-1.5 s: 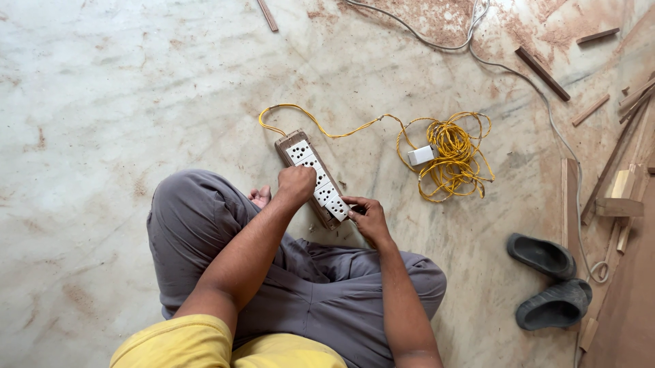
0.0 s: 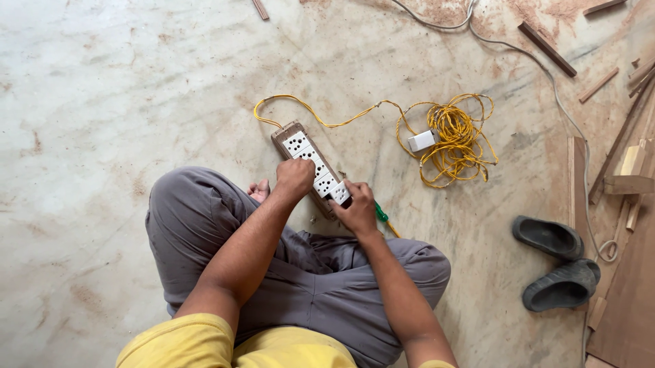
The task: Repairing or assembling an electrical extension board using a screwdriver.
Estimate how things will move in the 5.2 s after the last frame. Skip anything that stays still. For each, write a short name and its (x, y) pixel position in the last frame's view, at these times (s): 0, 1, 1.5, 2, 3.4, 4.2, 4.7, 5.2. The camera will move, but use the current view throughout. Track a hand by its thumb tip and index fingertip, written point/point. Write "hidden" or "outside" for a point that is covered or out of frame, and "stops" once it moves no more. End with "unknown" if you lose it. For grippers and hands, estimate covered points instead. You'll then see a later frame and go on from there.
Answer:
wooden cover panel with white sockets: (311, 167) (311, 168) (311, 170) (317, 171) (333, 157) stops
left hand: (306, 174)/(306, 175) (308, 175)/(309, 176) (305, 176)/(308, 177) (304, 177)/(306, 177) (306, 179)/(307, 184) (307, 179)/(308, 182) (308, 180)/(309, 183) (328, 206)/(342, 187)
right hand: (331, 202)/(346, 180) (330, 214)/(338, 184) (325, 217)/(339, 186) (335, 213)/(347, 186) (367, 175)/(348, 178) stops

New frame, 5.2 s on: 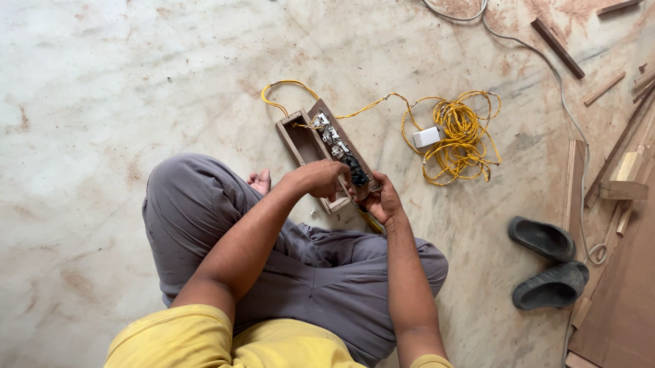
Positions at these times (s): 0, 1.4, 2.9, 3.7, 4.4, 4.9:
left hand: (332, 202)/(347, 184) (329, 209)/(353, 173) (352, 178)/(349, 177) (350, 181)/(349, 179) (349, 180)/(349, 179) (344, 168)/(342, 170)

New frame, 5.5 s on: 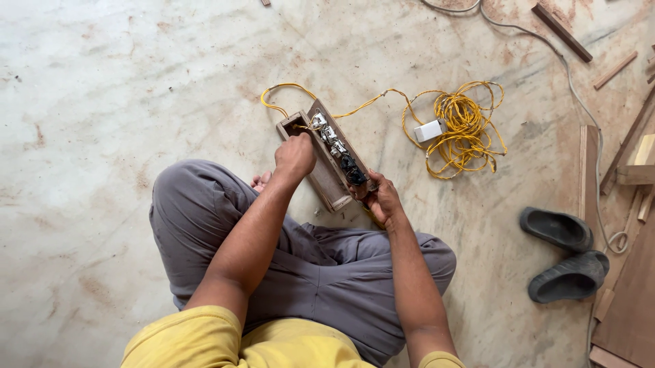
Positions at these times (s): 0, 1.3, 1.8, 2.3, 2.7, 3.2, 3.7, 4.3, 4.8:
left hand: (305, 151)/(303, 148) (314, 166)/(315, 165) (314, 167)/(315, 166) stops

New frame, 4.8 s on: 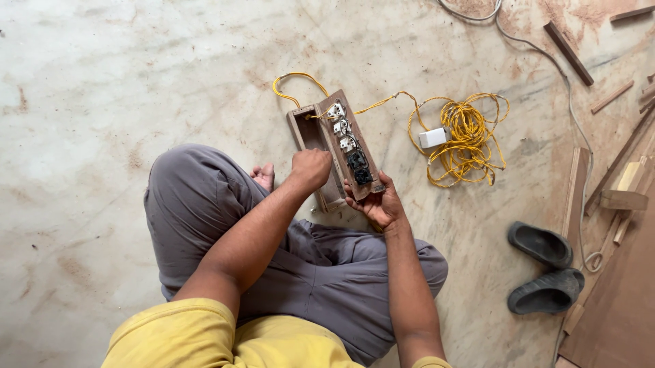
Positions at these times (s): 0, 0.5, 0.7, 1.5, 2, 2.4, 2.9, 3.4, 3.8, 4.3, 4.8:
left hand: (320, 166)/(321, 168) (320, 166)/(321, 169) (319, 167)/(320, 170) (328, 168)/(343, 131) (338, 173)/(343, 135) (337, 170)/(344, 137) (338, 169)/(346, 139) (343, 174)/(352, 141) (342, 187)/(352, 147) (341, 191)/(351, 156) (343, 216)/(361, 171)

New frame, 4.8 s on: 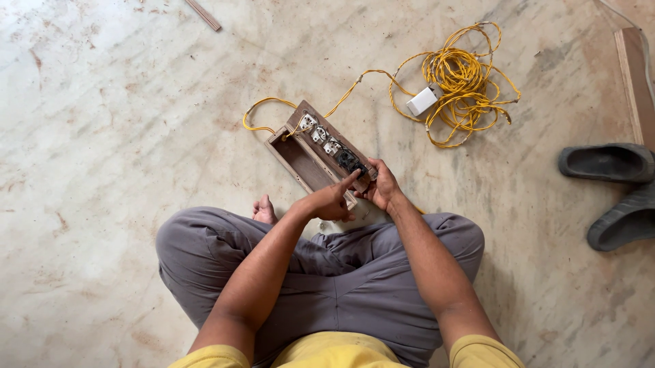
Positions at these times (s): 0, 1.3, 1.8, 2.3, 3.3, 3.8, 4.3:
wooden cover panel with white sockets: (332, 147) (330, 147) (330, 147) (330, 147) (334, 146) (328, 164) (323, 162)
left hand: (351, 219)/(356, 168) (349, 214)/(352, 164) (350, 224)/(360, 176) (351, 222)/(360, 196) (308, 202)/(310, 196) (313, 193)/(312, 194) (301, 161)/(301, 158)
right hand: (372, 158)/(355, 168) (371, 158)/(352, 167) (370, 158)/(349, 164) (371, 158)/(348, 168) (374, 167)/(363, 170) (344, 198)/(355, 176) (329, 202)/(345, 178)

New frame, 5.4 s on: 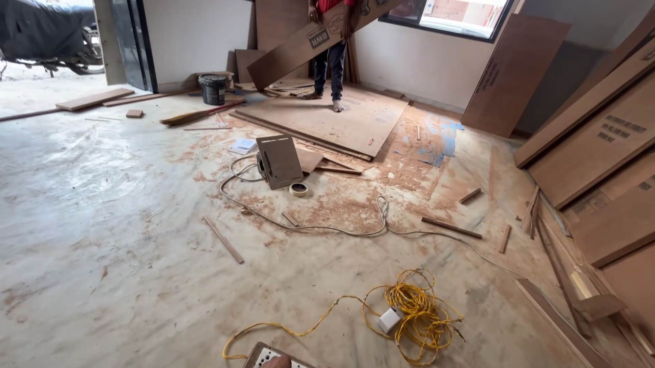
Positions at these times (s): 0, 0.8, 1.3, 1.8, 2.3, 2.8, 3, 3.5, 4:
wooden cover panel with white sockets: hidden outside outside outside outside outside stops
green-handled screwdriver: outside outside outside outside outside outside outside outside (408, 347)

